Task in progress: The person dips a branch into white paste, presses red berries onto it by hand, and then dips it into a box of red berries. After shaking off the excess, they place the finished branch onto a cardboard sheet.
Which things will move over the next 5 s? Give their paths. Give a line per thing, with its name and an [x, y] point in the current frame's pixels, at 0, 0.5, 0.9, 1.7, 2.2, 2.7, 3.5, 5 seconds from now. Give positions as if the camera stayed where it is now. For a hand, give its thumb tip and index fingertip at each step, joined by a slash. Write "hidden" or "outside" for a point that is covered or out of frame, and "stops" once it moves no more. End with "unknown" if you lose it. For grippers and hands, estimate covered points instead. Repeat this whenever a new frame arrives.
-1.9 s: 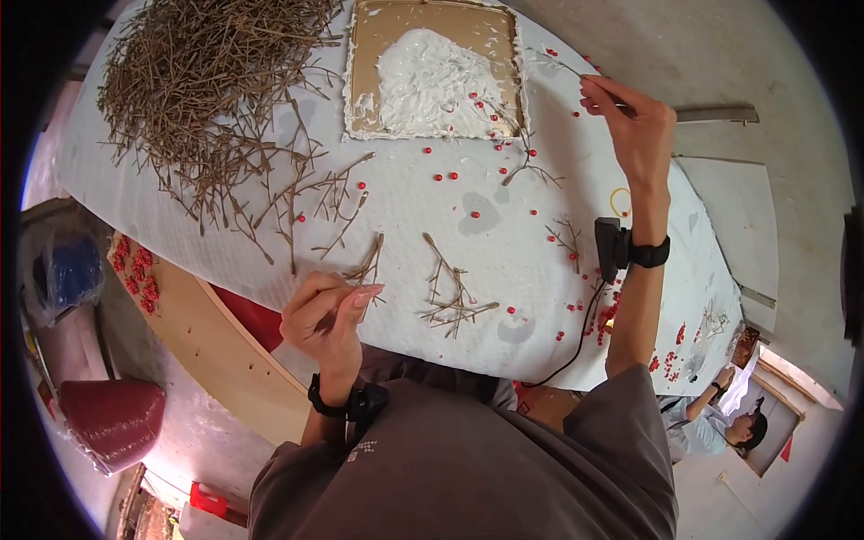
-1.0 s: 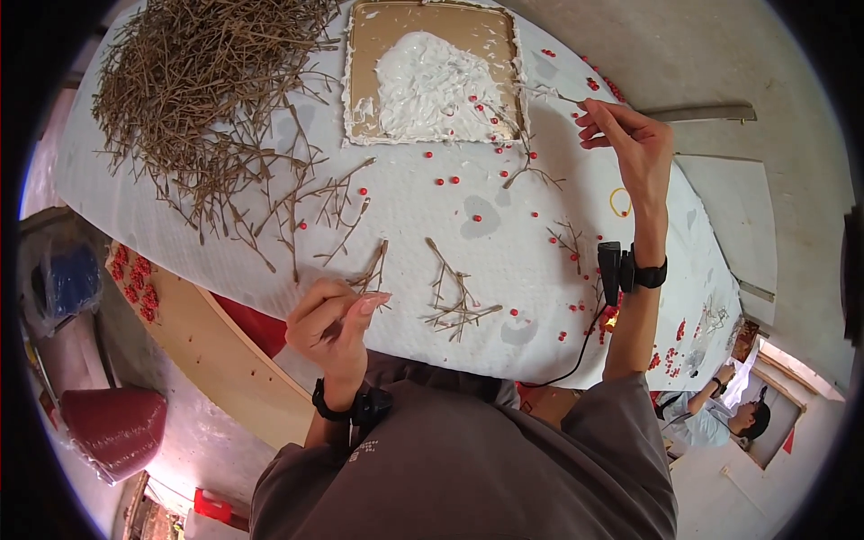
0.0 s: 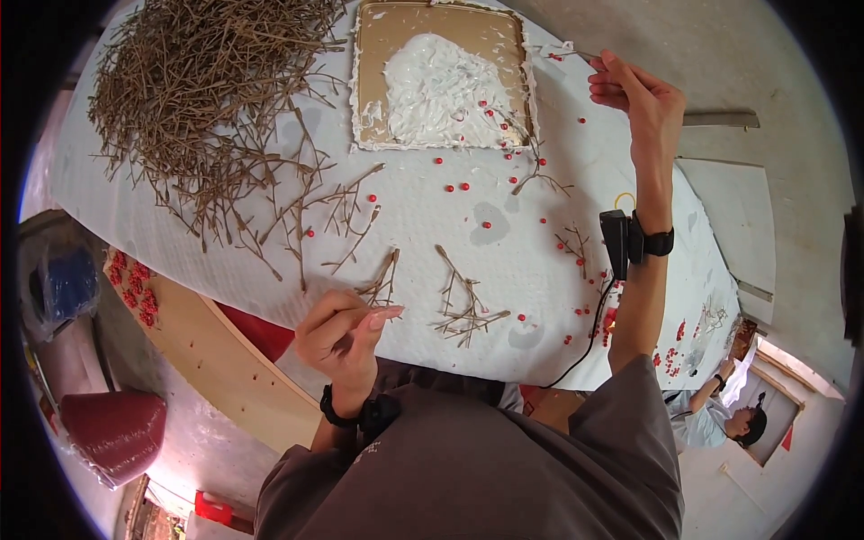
forked brown twig: [562, 51] [543, 29] [524, 15] [546, 19] [543, 9] [562, 29] [577, 101] [554, 158]
left hand: [374, 306]/[381, 303] [375, 308]/[382, 308] [376, 308]/[384, 307] [374, 307]/[382, 305] [371, 307]/[380, 308] [368, 304]/[380, 306] [499, 300]/[491, 249] [408, 265]/[407, 256]
right hand: [611, 54]/[600, 58] [582, 25]/[573, 30] [560, 11]/[554, 17] [592, 24]/[582, 28] [596, 22]/[582, 24] [602, 39]/[593, 43] [622, 154]/[587, 138] [587, 198]/[581, 186]

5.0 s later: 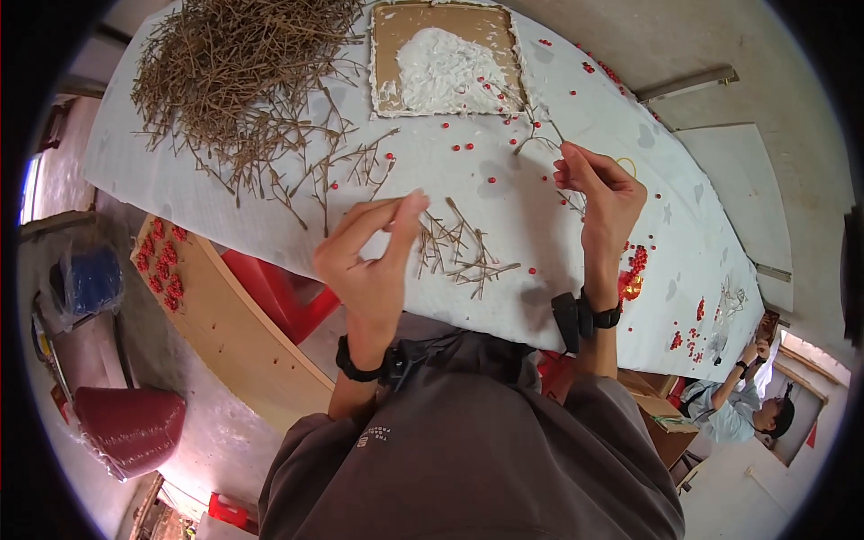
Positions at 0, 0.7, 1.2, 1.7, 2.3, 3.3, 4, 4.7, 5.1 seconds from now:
forked brown twig: [544, 119] [525, 109] [535, 110] [541, 124] [493, 137] [405, 131] [432, 106] [456, 104] [459, 109]
twig coated in white paste: [512, 100] [512, 100] [512, 100] [512, 100] [512, 100] [512, 100] [515, 90] [496, 137] [497, 141]
left hand: [418, 201]/[418, 196] [366, 202]/[384, 216] [360, 201]/[381, 216] [447, 216]/[448, 195] [495, 195]/[498, 169] [412, 176]/[419, 162] [437, 156]/[443, 144] [453, 163]/[461, 149] [445, 164]/[451, 148]
right hand: [577, 149]/[572, 142] [544, 138]/[541, 134] [562, 139]/[550, 131] [564, 171]/[544, 160] [519, 194]/[493, 185] [525, 134]/[532, 127] [547, 117]/[551, 118] [521, 177]/[527, 170] [525, 186]/[531, 179]

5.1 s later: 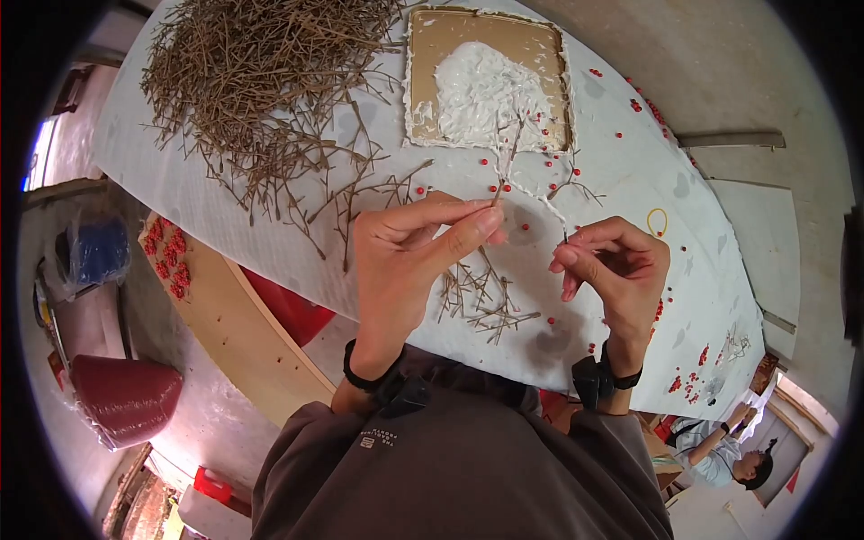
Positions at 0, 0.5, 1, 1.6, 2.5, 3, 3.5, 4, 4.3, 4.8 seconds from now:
forked brown twig: [509, 159] [509, 163] [510, 162] [517, 164] [531, 174] [536, 181] [528, 177] stops
twig coated in white paste: [544, 201] [563, 173] [545, 205] [552, 198] [552, 216] [556, 202] [562, 205] [546, 202] [565, 179] [557, 187]
right hand: [564, 250]/[571, 242] [583, 224]/[587, 219] [557, 256]/[562, 254] [566, 248]/[576, 241] [564, 260]/[568, 254] [567, 246]/[571, 243] [574, 251]/[576, 247] [563, 251]/[564, 247] [579, 229]/[575, 226] [574, 235]/[577, 231]

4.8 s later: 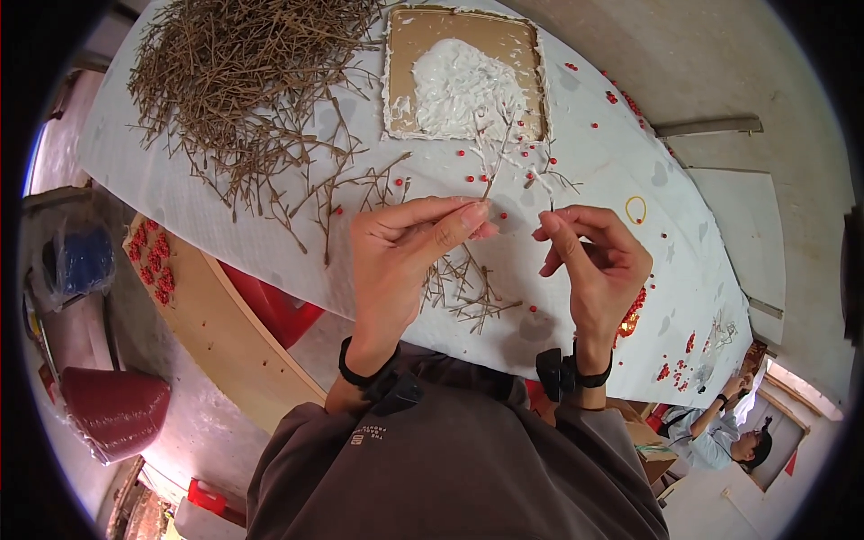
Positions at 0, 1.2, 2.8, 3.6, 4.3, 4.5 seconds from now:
forked brown twig: [499, 157] hidden [519, 182] [505, 178] [500, 182] [496, 179]
twig coated in white paste: [533, 173] [562, 173] [563, 191] [545, 175] [564, 174] [562, 200]
right hand: [552, 219]/[555, 215] [579, 224]/[578, 221] [574, 248]/[581, 240] [567, 221]/[570, 216] [578, 221]/[580, 215] [569, 244]/[573, 238]

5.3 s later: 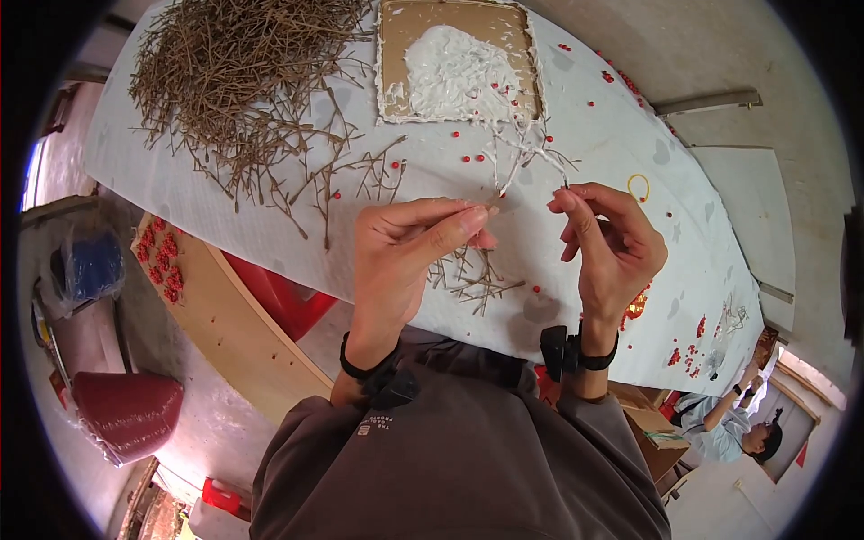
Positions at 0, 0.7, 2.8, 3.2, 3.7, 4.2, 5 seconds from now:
forked brown twig: [516, 162] [497, 157] [507, 168] [506, 166] [511, 186] [505, 205] [498, 161]
twig coated in white paste: [545, 154] [564, 165] hidden [522, 171] [556, 170] [554, 193] [505, 198]
left hand: [465, 220]/[478, 201] [458, 209]/[457, 187] [461, 228]/[463, 202] [461, 226]/[464, 203] [451, 220]/[452, 203] [429, 215]/[431, 202] [449, 210]/[441, 185]
right hand: [566, 195]/[568, 189] [576, 225]/[583, 219] unknown

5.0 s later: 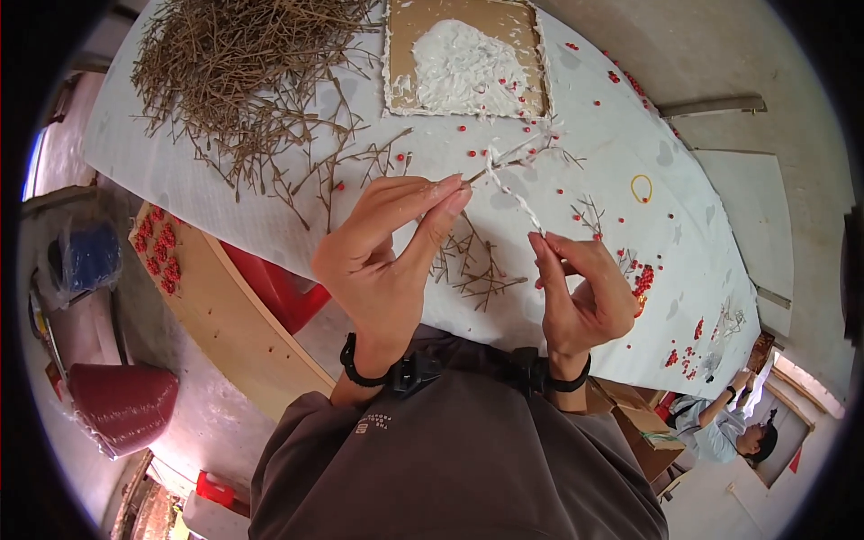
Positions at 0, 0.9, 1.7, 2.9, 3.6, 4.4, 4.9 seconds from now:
forked brown twig: [506, 155] [494, 144] [486, 136] [407, 127] [457, 115] [453, 123] [444, 121]
twig coated in white paste: [512, 193] [544, 197] [494, 195] [513, 121] [469, 168] stops
left hand: [455, 204]/[448, 177] [452, 211]/[434, 203] [440, 207]/[429, 198] [393, 164]/[375, 151] [430, 174]/[414, 156] [429, 181]/[412, 160] [426, 182]/[408, 161]
right hand: [543, 240]/[556, 235] [559, 255]/[575, 257] [507, 252]/[526, 256] [547, 149]/[549, 139] [514, 222]/[523, 211] [488, 231]/[499, 220] [499, 224]/[510, 217]

